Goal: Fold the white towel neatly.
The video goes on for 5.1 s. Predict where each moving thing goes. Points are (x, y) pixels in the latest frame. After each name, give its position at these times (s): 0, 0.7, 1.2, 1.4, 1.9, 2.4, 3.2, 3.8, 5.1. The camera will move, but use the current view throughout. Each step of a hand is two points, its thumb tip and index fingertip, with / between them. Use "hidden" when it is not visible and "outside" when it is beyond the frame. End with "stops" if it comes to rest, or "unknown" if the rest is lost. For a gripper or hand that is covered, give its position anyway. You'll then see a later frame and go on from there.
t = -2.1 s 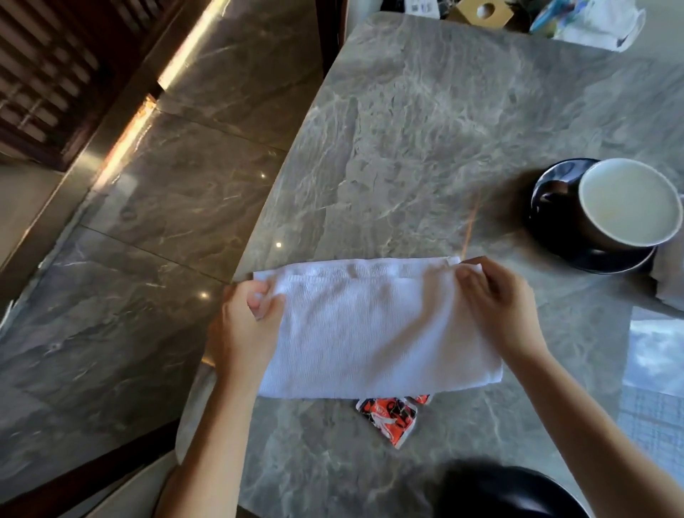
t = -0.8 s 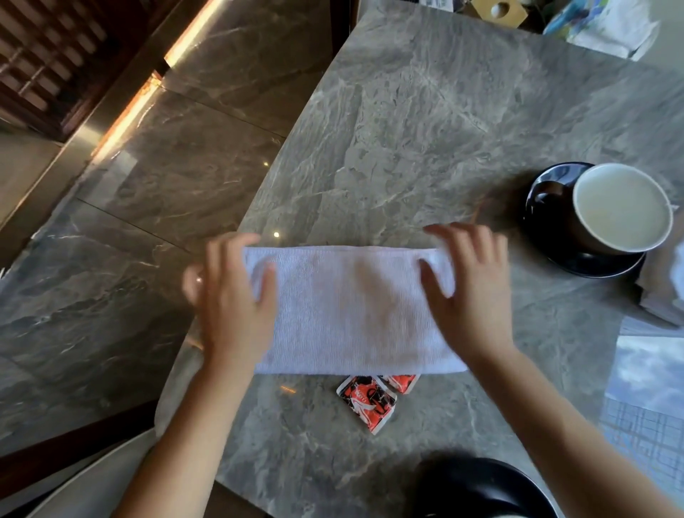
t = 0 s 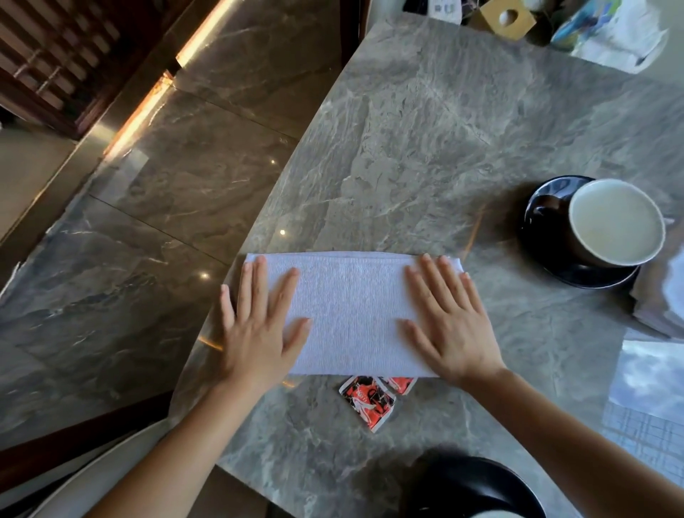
white towel: (353, 314) (353, 314) (353, 314) (356, 316) (352, 317) (335, 317) (286, 328) (285, 319) (294, 316)
left hand: (305, 316)/(289, 271) (480, 380)/(488, 344) (472, 365)/(471, 361) (480, 366)/(469, 356) (456, 367)/(456, 363) (429, 358)/(416, 365) (257, 353)/(240, 358) (242, 341)/(245, 342) (238, 352)/(238, 350)
right hand: (405, 317)/(412, 269) (498, 291)/(494, 263) (509, 308)/(505, 286) (507, 294)/(499, 291) (456, 299)/(474, 278) (447, 263)/(426, 259) (270, 271)/(250, 266) (256, 262)/(260, 255) (273, 251)/(266, 248)

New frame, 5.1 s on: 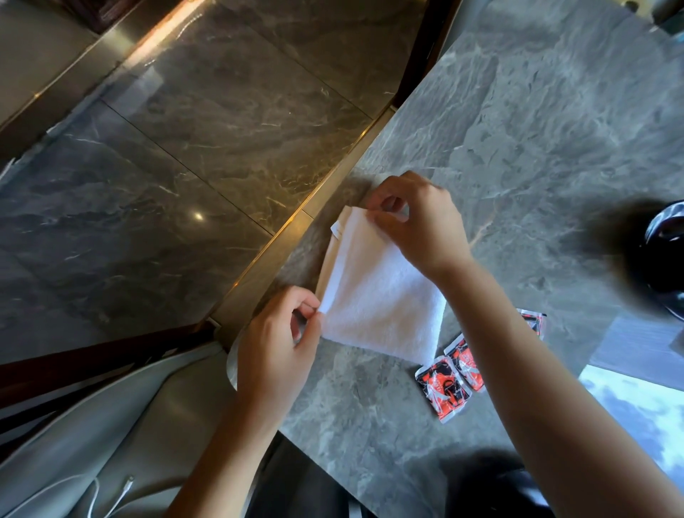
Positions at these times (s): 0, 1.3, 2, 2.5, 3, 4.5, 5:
white towel: (383, 288) (386, 279) (386, 279) (386, 279) (387, 275) (427, 316) (424, 296)
left hand: (317, 314)/(322, 312) (377, 265)/(383, 213) (385, 268)/(362, 217) (332, 336)/(339, 317) (334, 328)/(342, 308) (394, 326)/(400, 350) (455, 370)/(465, 318)
right hand: (375, 212)/(370, 206) (382, 267)/(396, 217) (392, 260)/(425, 222) (407, 370)/(410, 335) (435, 330)/(424, 316) (470, 262)/(469, 248) (462, 260)/(461, 247)

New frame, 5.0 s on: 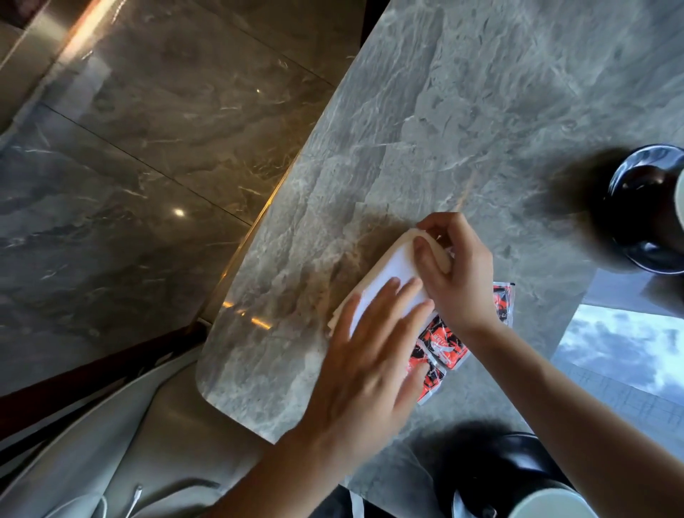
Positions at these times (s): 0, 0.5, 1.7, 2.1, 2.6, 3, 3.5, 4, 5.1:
white towel: (387, 283) (380, 283) (404, 303) (395, 307) (488, 373) (682, 473) outside outside outside
left hand: (420, 357)/(426, 304) (412, 368)/(407, 296) (385, 320)/(388, 264) (363, 316)/(371, 281) (480, 339)/(469, 319) outside (636, 470)/(629, 452) (635, 477)/(633, 461) (580, 437)/(580, 423)
right hand: (422, 241)/(420, 227) (409, 240)/(405, 208) (509, 262)/(501, 236) (415, 316)/(432, 291) (516, 370)/(500, 342) outside outside outside outside

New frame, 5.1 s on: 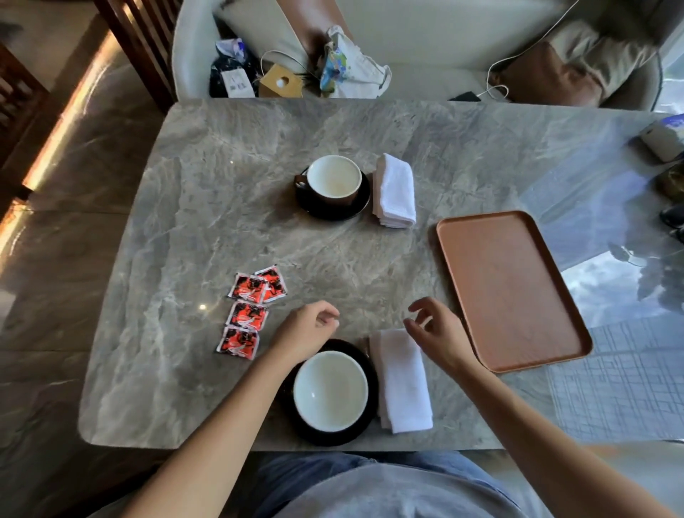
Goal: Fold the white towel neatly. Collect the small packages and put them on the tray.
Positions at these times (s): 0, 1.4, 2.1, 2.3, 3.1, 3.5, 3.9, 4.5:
small red and black packet: (238, 343) (206, 332) hidden hidden hidden hidden hidden hidden
small red and black packet: (247, 316) (236, 305) (206, 332) (200, 330) hidden hidden hidden hidden
small red and black packet: (249, 288) (249, 288) (247, 287) (251, 286) (190, 327) (191, 327) (184, 338) hidden
small red and black packet: (271, 283) (271, 283) hidden hidden (270, 277) (251, 286) (202, 310) (198, 320)
left hand: (334, 323)/(338, 317) (197, 337)/(206, 334) (200, 333)/(213, 324) (197, 331)/(209, 320) (189, 329)/(198, 317) (189, 328)/(200, 310) (178, 307)/(204, 316) (187, 309)/(198, 306)
right hand: (405, 320)/(409, 311) (244, 311)/(249, 293) (243, 295)/(257, 270) (255, 288)/(256, 278) (256, 280)/(273, 260) (248, 291)/(245, 271) (204, 305)/(204, 308) (204, 289)/(205, 294)

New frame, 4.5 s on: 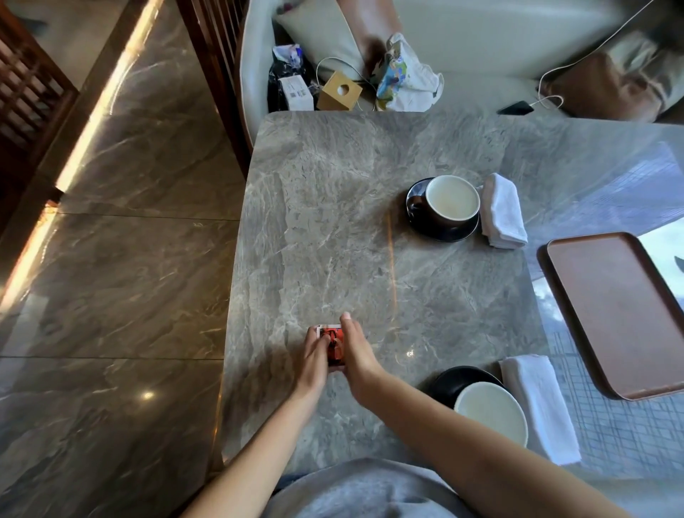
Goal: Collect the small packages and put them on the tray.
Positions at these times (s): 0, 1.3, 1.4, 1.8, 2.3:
small red and black packet: (331, 346) (515, 325) (541, 323) (605, 297) (585, 253)
left hand: (325, 336)/(337, 333) (507, 330)/(495, 313) (525, 330)/(514, 313) (595, 302)/(580, 291) (583, 258)/(565, 257)
right hand: (341, 316)/(332, 319) (530, 317)/(523, 318) (556, 317)/(551, 319) (616, 291)/(608, 293) (593, 248)/(581, 251)

